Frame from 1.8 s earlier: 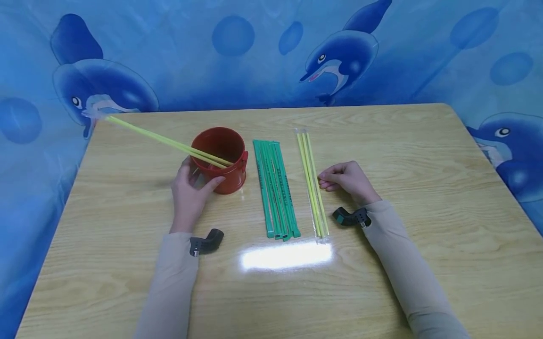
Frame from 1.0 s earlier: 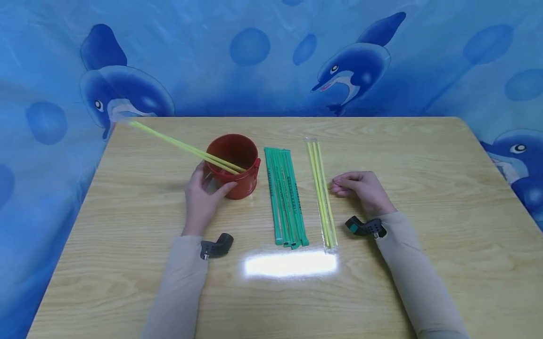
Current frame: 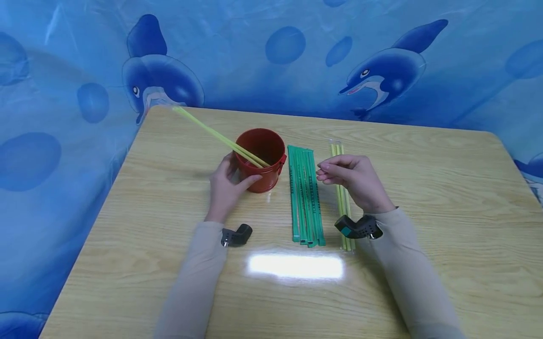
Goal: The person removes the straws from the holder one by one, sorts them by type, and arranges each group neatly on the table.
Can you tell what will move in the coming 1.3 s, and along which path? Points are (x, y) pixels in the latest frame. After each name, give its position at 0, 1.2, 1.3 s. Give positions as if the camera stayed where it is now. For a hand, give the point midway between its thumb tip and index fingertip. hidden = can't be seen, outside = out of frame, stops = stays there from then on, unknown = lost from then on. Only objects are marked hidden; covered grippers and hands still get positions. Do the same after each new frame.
right hand: (325, 166) (263, 142) (257, 142)

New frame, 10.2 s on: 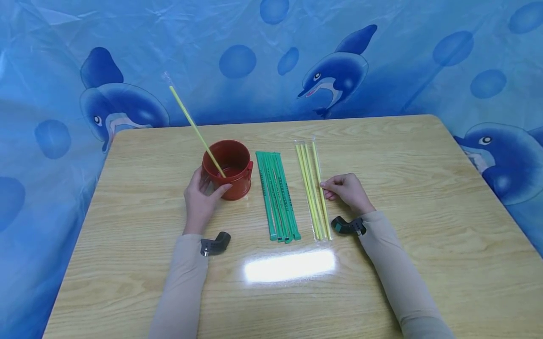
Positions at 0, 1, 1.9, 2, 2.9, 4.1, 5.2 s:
right hand: (327, 187) (326, 187) (328, 185) (328, 185) (326, 183) (245, 149) (211, 141)

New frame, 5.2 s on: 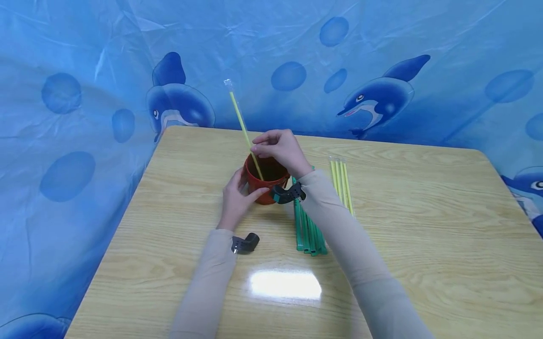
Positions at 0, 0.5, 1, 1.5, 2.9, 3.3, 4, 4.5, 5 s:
yellow wrapped straw: (247, 136) (246, 138) (243, 139) (242, 139) (252, 130) (256, 122) (270, 112) (299, 95) (331, 109)
right hand: (257, 145) (257, 146) (255, 151) (254, 154) (258, 145) (263, 138) (275, 129) (297, 117) (325, 133)

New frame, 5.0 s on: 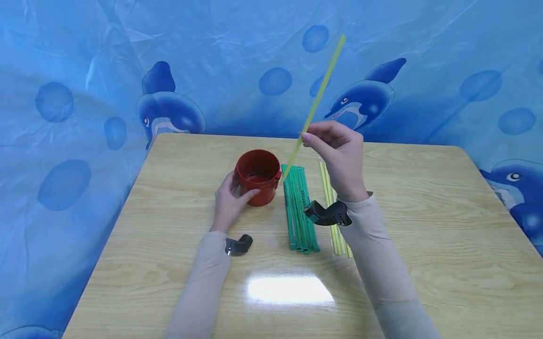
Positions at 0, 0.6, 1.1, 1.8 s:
yellow wrapped straw: (313, 110) (355, 148) (360, 183) (354, 206)
right hand: (308, 132) (355, 160) (365, 185) (359, 199)

